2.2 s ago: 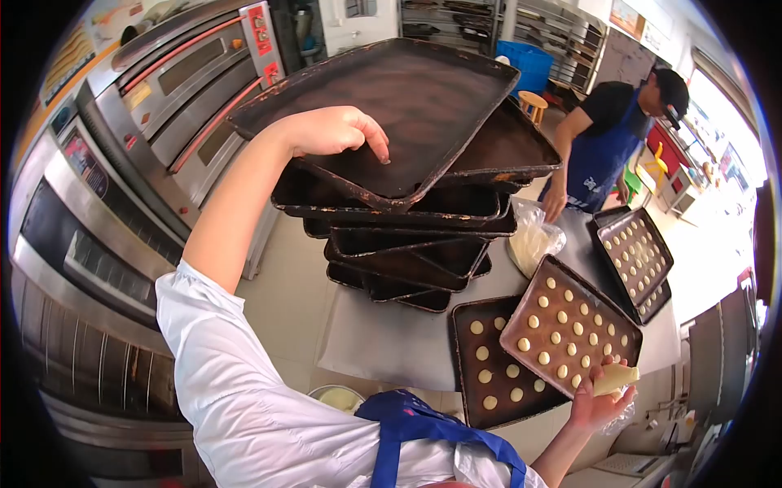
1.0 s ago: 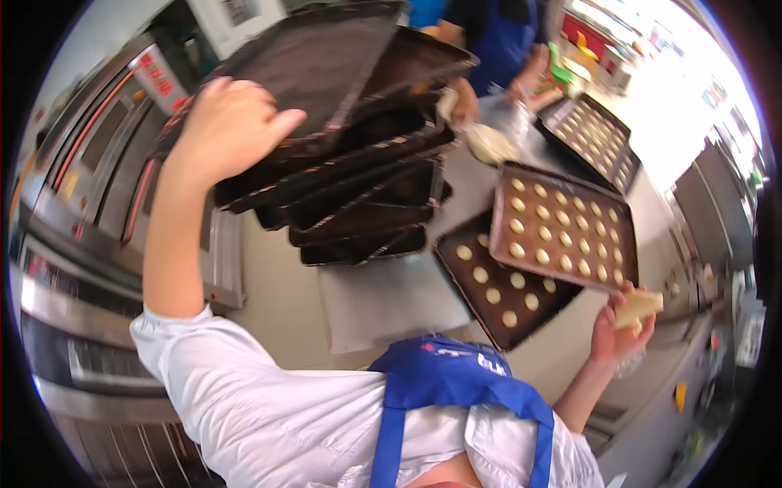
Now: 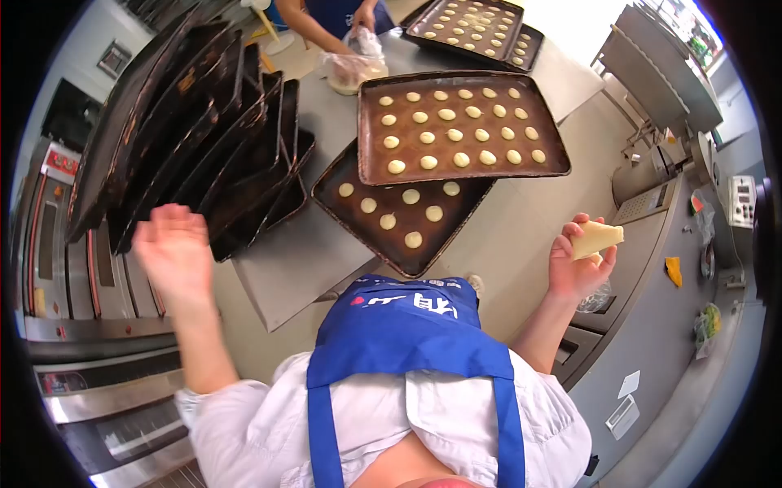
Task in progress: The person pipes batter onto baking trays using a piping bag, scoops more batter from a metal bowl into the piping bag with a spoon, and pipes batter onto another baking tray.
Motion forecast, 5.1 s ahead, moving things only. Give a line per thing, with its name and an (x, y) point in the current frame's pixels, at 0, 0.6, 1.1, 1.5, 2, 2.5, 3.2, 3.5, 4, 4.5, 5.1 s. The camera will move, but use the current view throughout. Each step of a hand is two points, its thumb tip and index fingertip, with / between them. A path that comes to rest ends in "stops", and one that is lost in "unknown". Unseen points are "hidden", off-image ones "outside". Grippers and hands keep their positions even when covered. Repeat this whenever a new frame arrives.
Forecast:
dark baking tray: (116, 122) (116, 122) (116, 122) (116, 122) (116, 122) (116, 122) (121, 105) (136, 89) (371, 67) (502, 119) (477, 136)
clear plastic piping bag: (594, 242) (665, 225) (664, 216) (663, 209) (661, 201) (646, 177) (615, 179) (628, 187) (663, 137) (681, 149) (650, 125)
left hand: (146, 217)/(163, 199) (712, 279)/(719, 261) (670, 234)/(674, 207) (667, 222)/(670, 197) (665, 247)/(673, 226) (651, 226)/(661, 206) (101, 163)/(110, 157) (81, 196)/(88, 172) (396, 406)/(349, 346) (512, 241)/(491, 217) (483, 228)/(478, 218)
right hand: (614, 245)/(603, 216) (678, 227)/(668, 206) (674, 208)/(662, 189) (672, 205)/(659, 186) (672, 199)/(661, 182) (659, 173)/(644, 158) (632, 172)/(613, 152) (644, 181)/(628, 161) (673, 133)/(660, 118) (689, 145)/(677, 132) (658, 117)/(644, 109)

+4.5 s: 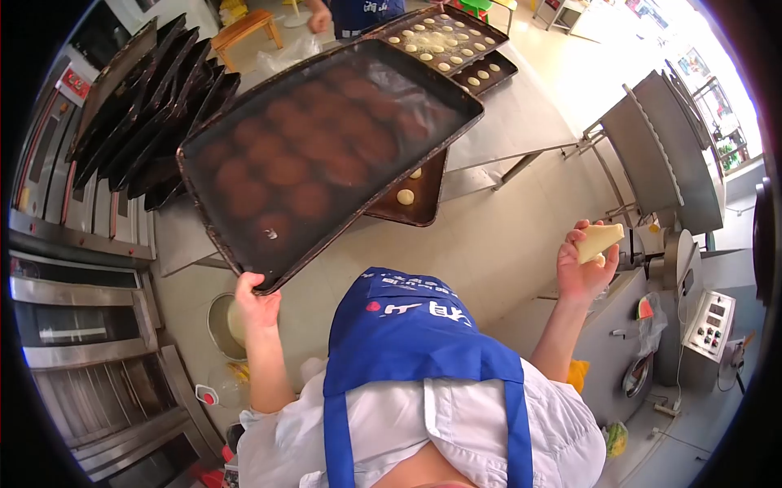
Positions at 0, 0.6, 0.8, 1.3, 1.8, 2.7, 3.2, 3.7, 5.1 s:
dark baking tray: (324, 152) (354, 163) (354, 163) (360, 183) stops
clear plastic piping bag: (598, 244) (551, 196) (482, 149) (362, 109) (446, 90) (471, 97) (459, 94) (442, 107) (385, 141)
left hand: (257, 273)/(255, 246) (302, 253)/(308, 242) (283, 248)/(272, 232) (349, 95)/(362, 90) (511, 69)/(501, 61) (500, 92)/(500, 88) (494, 92)/(492, 81) (474, 96)/(473, 82) (429, 121)/(419, 104)
right hand: (616, 243)/(602, 219) (570, 187)/(550, 171) (485, 126)/(459, 123) (349, 125)/(328, 113) (417, 90)/(398, 99) (450, 93)/(450, 111) (441, 88)/(438, 107) (420, 109)/(427, 127) (353, 147)/(369, 162)

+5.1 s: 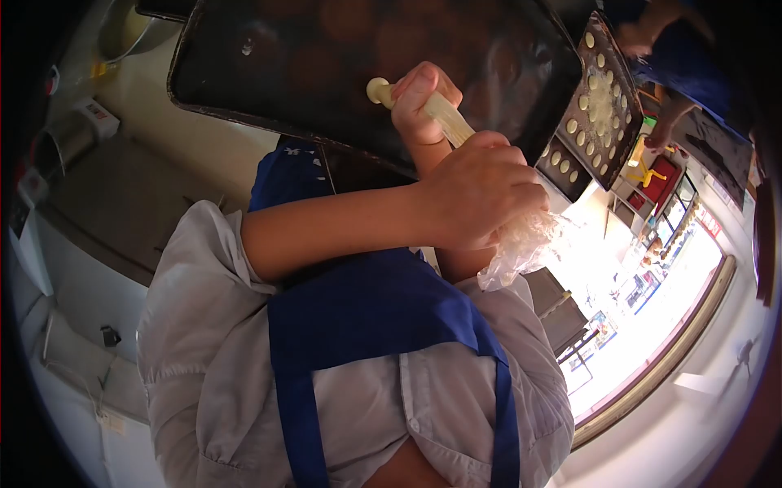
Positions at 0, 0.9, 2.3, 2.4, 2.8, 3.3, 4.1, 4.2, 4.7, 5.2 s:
clear plastic piping bag: (456, 129) (404, 121) (287, 148) (262, 133) (265, 99) (259, 99) (295, 23) (298, 19) (273, 16) (312, 21)
left hand: (505, 219)/(536, 204) (577, 299)/(552, 259) (409, 369)/(396, 333) (379, 288)/(366, 256) (347, 191)/(342, 161) (347, 193)/(331, 163) (429, 63)/(410, 54) (423, 47)/(410, 43) (395, 2)/(367, 10) (434, 65)/(410, 56)
right hand: (428, 61)/(408, 87) (374, 51)/(340, 43) (266, 61)/(263, 39) (233, 66)/(233, 47) (246, 53)/(237, 35) (239, 52)/(233, 31) outside outside (245, 1)/outside (276, 7)/(282, 0)

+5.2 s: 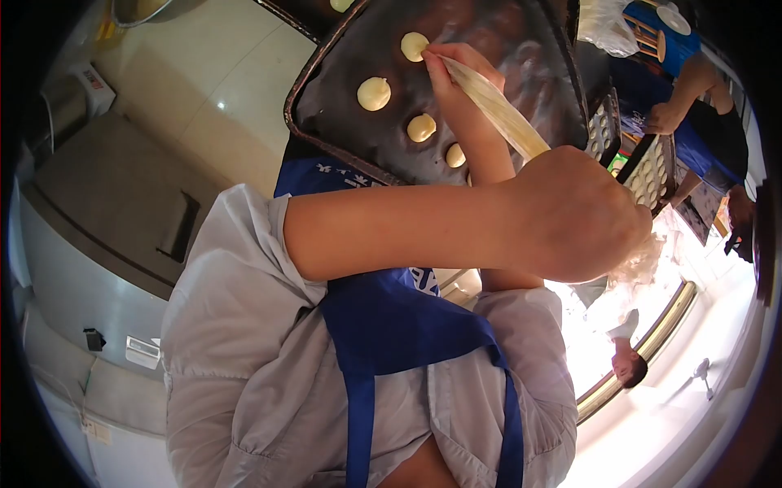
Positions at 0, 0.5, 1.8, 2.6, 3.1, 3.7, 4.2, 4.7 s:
clear plastic piping bag: (511, 124) (548, 156) (541, 91) (572, 297) (461, 362) (154, 339) (43, 325) hidden
left hand: (604, 238)/(596, 228) (629, 287)/(620, 274) (617, 193)/(620, 178) (557, 329)/(577, 320) (419, 351)/(428, 361) (131, 367)/(136, 314) unknown
right hand: (429, 50)/(435, 45) (464, 65)/(470, 52) (472, 21)/(480, 4) (473, 263)/(482, 248) (508, 357)/(496, 360) (206, 334)/(203, 341) unknown

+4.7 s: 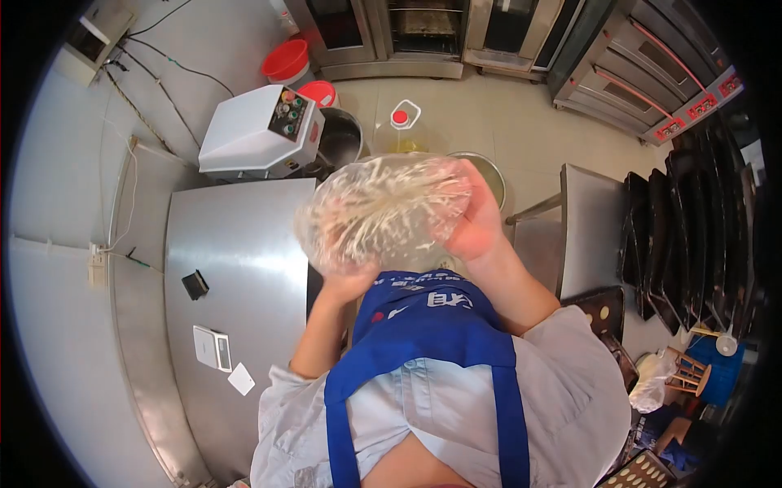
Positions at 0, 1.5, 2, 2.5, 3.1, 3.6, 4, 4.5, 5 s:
clear plastic piping bag: (385, 213) (438, 111) (419, 159) (427, 165) (431, 164) (428, 166) (430, 164) (435, 156) (462, 179)
white plastic spoon: (475, 209) (475, 209) (472, 206) (477, 198) (467, 189) (467, 194) (451, 207) (480, 199) (524, 184)
left hand: (380, 250)/(346, 204) (449, 108)/(458, 112) (420, 153)/(423, 150) (436, 161)/(432, 153) (433, 159)/(436, 155) (439, 167)/(433, 155) (432, 159)/(436, 154) (438, 152)/(439, 141) (467, 188)/(473, 174)
right hand: (453, 155)/(441, 160) (476, 140)/(468, 142) (472, 210)/(477, 208) (485, 200)/(485, 201) (466, 191)/(467, 192) (469, 194)/(471, 196) (456, 200)/(458, 204) (483, 194)/(486, 199) (504, 184)/(503, 184)

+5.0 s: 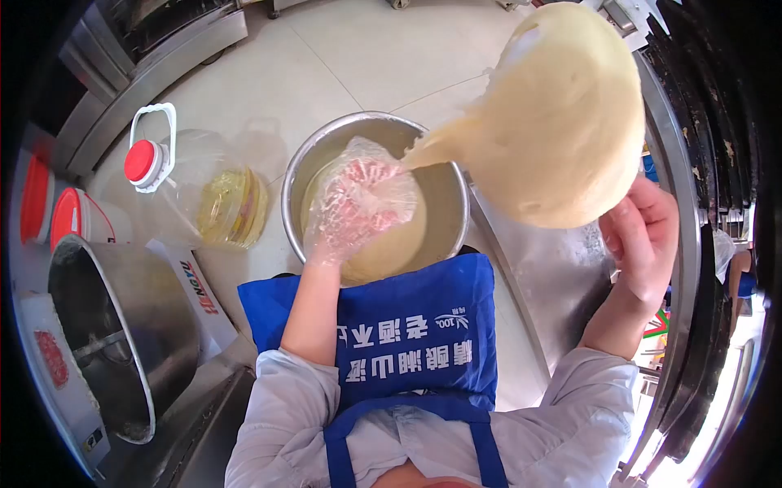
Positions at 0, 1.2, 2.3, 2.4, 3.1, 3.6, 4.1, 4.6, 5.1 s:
clear plastic piping bag: (363, 195) (354, 190) (348, 215) (347, 213) (299, 181) (267, 191) (231, 209) (235, 211) (302, 180)
white plastic spoon: (593, 146) (487, 144) (406, 168) (400, 168) (390, 167) (375, 181) (349, 225) (347, 216) (467, 164)
left hand: (390, 208)/(381, 166) (392, 228)/(368, 148) (303, 197)/(355, 160) (297, 188)/(352, 161) (285, 181)/(287, 157) (230, 227)/(244, 150) (220, 238)/(201, 190) (219, 217)/(201, 171) (323, 195)/(291, 165)
right hand: (606, 196)/(586, 191) (522, 152)/(521, 138) (441, 174)/(426, 157) (431, 182)/(418, 165) (400, 178)/(402, 180) (388, 193)/(390, 193) (358, 224)/(364, 225) (360, 216)/(366, 226) (500, 190)/(492, 182)

